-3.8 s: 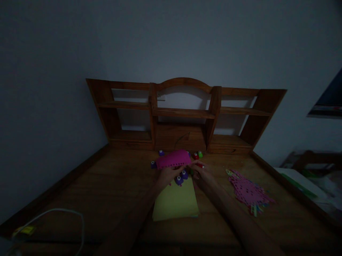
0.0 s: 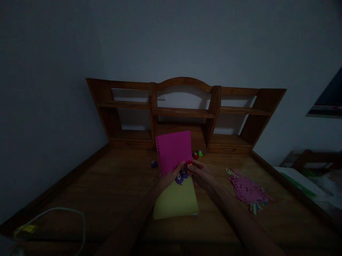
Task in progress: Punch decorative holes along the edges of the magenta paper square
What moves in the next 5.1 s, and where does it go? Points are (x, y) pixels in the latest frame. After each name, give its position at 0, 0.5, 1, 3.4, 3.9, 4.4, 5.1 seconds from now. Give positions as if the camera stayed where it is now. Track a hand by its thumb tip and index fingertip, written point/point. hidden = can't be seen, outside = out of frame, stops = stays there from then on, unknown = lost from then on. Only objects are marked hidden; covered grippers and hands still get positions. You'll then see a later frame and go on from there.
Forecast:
magenta paper square: (174, 151) (175, 152) (174, 152) (177, 147) (169, 145) (172, 147) (176, 155)
red craft hole punch: (189, 165) (188, 166) (188, 166) (188, 165) (190, 164) (198, 162) (202, 163)
left hand: (185, 163)/(185, 165) (184, 162)/(184, 164) (183, 163)/(182, 168) (182, 161)/(182, 162) (176, 157)/(178, 163) (178, 158)/(180, 167) (182, 160)/(185, 177)
right hand: (188, 167)/(185, 164) (189, 165)/(186, 168) (188, 164)/(185, 167) (190, 163)/(189, 162) (192, 163)/(190, 161) (191, 164)/(190, 161) (191, 161)/(191, 161)

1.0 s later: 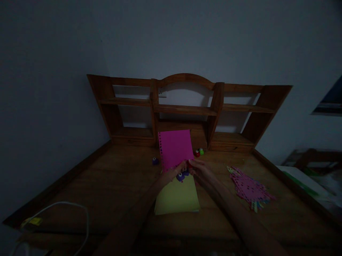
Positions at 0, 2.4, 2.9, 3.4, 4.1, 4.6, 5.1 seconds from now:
magenta paper square: (176, 149) (179, 145) (171, 143) (174, 144) (178, 152) (187, 158) (187, 157)
red craft hole punch: (189, 164) (189, 162) (192, 162) (200, 160) (203, 161) (198, 165) (196, 166)
left hand: (184, 161)/(184, 166) (183, 158)/(184, 160) (178, 154)/(179, 160) (179, 155)/(181, 164) (183, 157)/(187, 175) (189, 163)/(184, 164) (185, 163)/(187, 164)
right hand: (189, 162)/(186, 164) (191, 161)/(190, 159) (193, 160)/(192, 158) (193, 161)/(191, 159) (193, 158)/(193, 158) (190, 163)/(189, 161) (188, 165)/(187, 164)

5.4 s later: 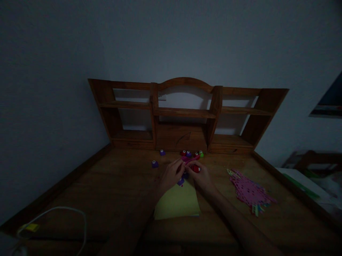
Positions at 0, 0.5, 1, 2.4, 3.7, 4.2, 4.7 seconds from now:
magenta paper square: (188, 159) (187, 161) (186, 161) (186, 161) (167, 149) stops
red craft hole punch: (196, 169) (196, 167) (197, 167) (203, 165) (195, 164) (194, 169) (188, 164)
left hand: (183, 165)/(186, 168) (184, 164)/(184, 170) (183, 163)/(184, 169) (189, 170)/(188, 173) (182, 158)/(185, 164) unknown
right hand: (186, 167)/(187, 167) (186, 167)/(187, 167) (187, 166)/(187, 167) (194, 161)/(196, 167) (194, 159)/(190, 159) (195, 159)/(190, 167) (187, 169)/(185, 160)

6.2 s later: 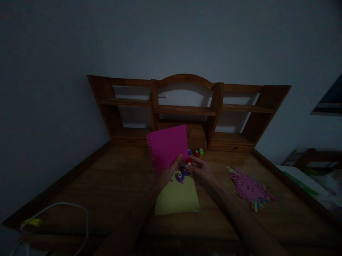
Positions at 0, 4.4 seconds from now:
red craft hole punch: (189, 162) (196, 157)
right hand: (187, 167)/(186, 158) (198, 153)/(192, 160)

